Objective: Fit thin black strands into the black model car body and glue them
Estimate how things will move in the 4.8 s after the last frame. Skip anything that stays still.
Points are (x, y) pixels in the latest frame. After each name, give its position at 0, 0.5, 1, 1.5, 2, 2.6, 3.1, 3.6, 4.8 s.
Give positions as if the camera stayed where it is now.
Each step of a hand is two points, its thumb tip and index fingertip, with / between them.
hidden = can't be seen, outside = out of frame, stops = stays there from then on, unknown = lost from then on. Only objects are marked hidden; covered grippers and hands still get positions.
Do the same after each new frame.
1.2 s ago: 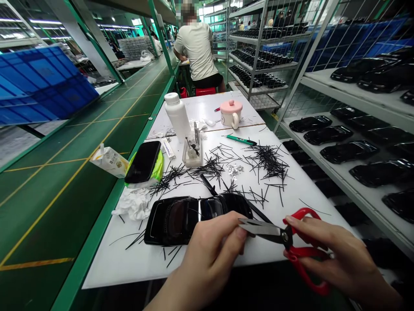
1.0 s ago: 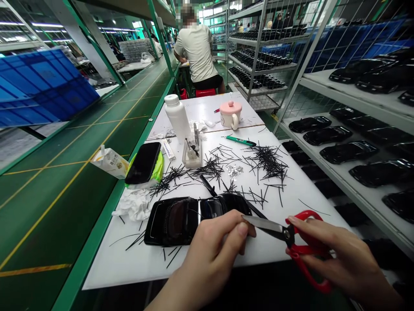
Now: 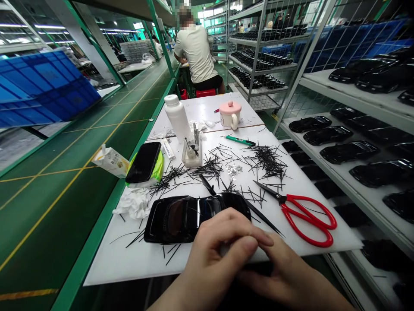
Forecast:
translucent glue bottle: hidden (245, 273) (235, 282) (250, 262) (230, 251) (190, 261) (183, 259) (185, 261) (194, 256)
thin black strand: hidden hidden (206, 277) (169, 257) (179, 252) (190, 246) (185, 246) stops
left hand: (258, 238)/(274, 251) (214, 269)/(217, 263) (191, 280)/(198, 296) (162, 264)/(166, 260) (191, 249)/(197, 249) (186, 248)/(182, 251) (184, 247)/(178, 246) (182, 248)/(177, 242) (181, 247)/(177, 243)
right hand: (243, 273)/(234, 255) (245, 300)/(230, 279) (245, 307)/(230, 286) (265, 268)/(248, 251) (243, 255)/(240, 238) (205, 252)/(201, 255) (206, 250)/(200, 254) (208, 250)/(202, 254) (221, 246)/(215, 246)

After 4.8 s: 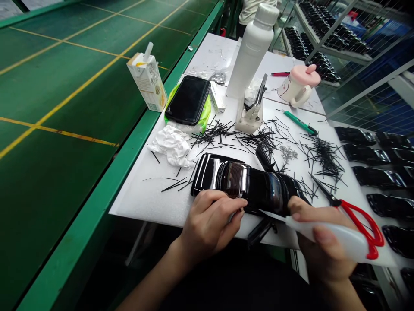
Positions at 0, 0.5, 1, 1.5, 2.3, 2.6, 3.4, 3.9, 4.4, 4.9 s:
translucent glue bottle: (333, 238) (372, 174) (357, 183) (362, 184) stops
black tweezers: (313, 207) (313, 207) (313, 207) (309, 192) (380, 219) (372, 219) (368, 222) (389, 229) (384, 229) (345, 229)
thin black strand: (249, 209) hidden hidden hidden (292, 213) (291, 214) (280, 210) (295, 215) (296, 220) hidden
left hand: (239, 209)/(245, 204) (241, 203)/(252, 201) (248, 205)/(260, 199) (257, 207)/(274, 202) (268, 210)/(284, 216) (269, 212)/(283, 220) (255, 210)/(270, 217) (263, 215)/(279, 222) (267, 217)/(281, 226) (256, 201)/(257, 197)
right hand: (314, 228)/(298, 224) (364, 173)/(361, 167) (366, 185)/(387, 178) (318, 207)/(311, 198) (325, 219)/(337, 218) (319, 218)/(332, 219) (314, 225)/(325, 220) (323, 231)/(348, 227) (325, 235)/(343, 236) (302, 225)/(309, 229)

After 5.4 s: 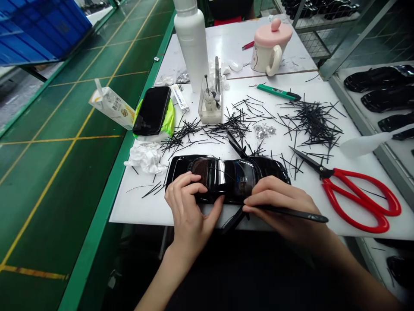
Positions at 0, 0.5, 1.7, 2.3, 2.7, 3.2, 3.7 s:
black tweezers: (285, 212) (285, 213) (282, 214) (262, 220) (261, 209) (257, 211) (257, 207)
left hand: (216, 194)/(206, 192) (217, 196)/(207, 195) (217, 197)/(207, 197) (212, 198)/(201, 200) (209, 202)/(199, 203) stops
right hand: (248, 207)/(247, 209) (248, 210)/(247, 211) (247, 210)/(242, 211) (232, 211)/(232, 220) (237, 207)/(235, 214) (235, 208)/(233, 214) (236, 205)/(233, 211)

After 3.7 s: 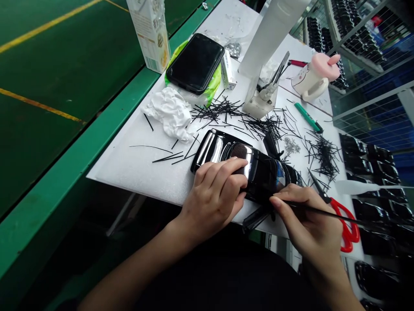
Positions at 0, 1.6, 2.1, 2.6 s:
thin needle tool: hidden (251, 86) (249, 83) (322, 96)
right hand: (272, 202)/(275, 206) (285, 153)/(284, 150) (262, 68)/(265, 82) outside/(373, 88)

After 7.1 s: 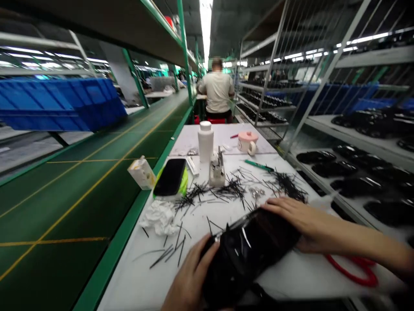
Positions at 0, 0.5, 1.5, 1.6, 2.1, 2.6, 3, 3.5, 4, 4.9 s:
black model car body: (249, 248) (233, 248) (237, 239) (238, 239) (236, 245) (232, 246) (233, 246) (230, 237) stops
black tweezers: hidden (306, 216) (309, 265) (309, 277) (237, 296) (226, 300) (227, 293) (260, 274) (301, 209) (300, 232)
left hand: (212, 296)/(218, 247) (202, 275)/(205, 241) (234, 291)/(243, 278) (232, 293)/(242, 283) (204, 284)/(212, 273) (197, 288)/(207, 278) (200, 284)/(209, 276) (242, 258)/(262, 252) (247, 247)/(259, 240) (250, 242)/(254, 229)
right hand: (297, 236)/(261, 208) (313, 236)/(306, 226) (284, 283)/(288, 280) (279, 285)/(282, 284) (269, 282)/(262, 287) (265, 275)/(260, 285) (265, 287)/(259, 294) (286, 300)/(282, 297) (298, 233)/(313, 242) (258, 186)/(260, 187)

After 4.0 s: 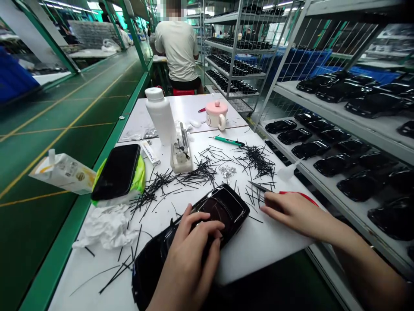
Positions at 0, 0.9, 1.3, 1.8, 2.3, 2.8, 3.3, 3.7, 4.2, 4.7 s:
black tweezers: (268, 193) (267, 218) hidden hidden hidden hidden hidden hidden hidden hidden
thin black strand: hidden hidden (230, 241) (228, 251) (226, 253) (227, 252) (228, 246) (241, 247) (242, 246) (244, 245)
tiny silver fitting: hidden hidden (239, 234) (242, 244) (243, 245) (242, 245) (237, 241) hidden hidden hidden
left hand: (215, 242)/(226, 233) (216, 241)/(220, 226) (228, 242)/(226, 231) (237, 246)/(237, 242) (238, 249)/(238, 250) (235, 248)/(236, 255) (236, 250)/(234, 247) (242, 253)/(240, 254) (223, 246)/(226, 248) (226, 244)/(231, 243)
right hand: (265, 207)/(277, 213) (228, 165)/(229, 167) (240, 241)/(246, 240) (245, 244)/(247, 245) (245, 249)/(249, 247) (240, 248)/(245, 249) (241, 246)/(243, 251) (248, 249)/(248, 255) (254, 250)/(255, 257) (259, 253)/(261, 261)

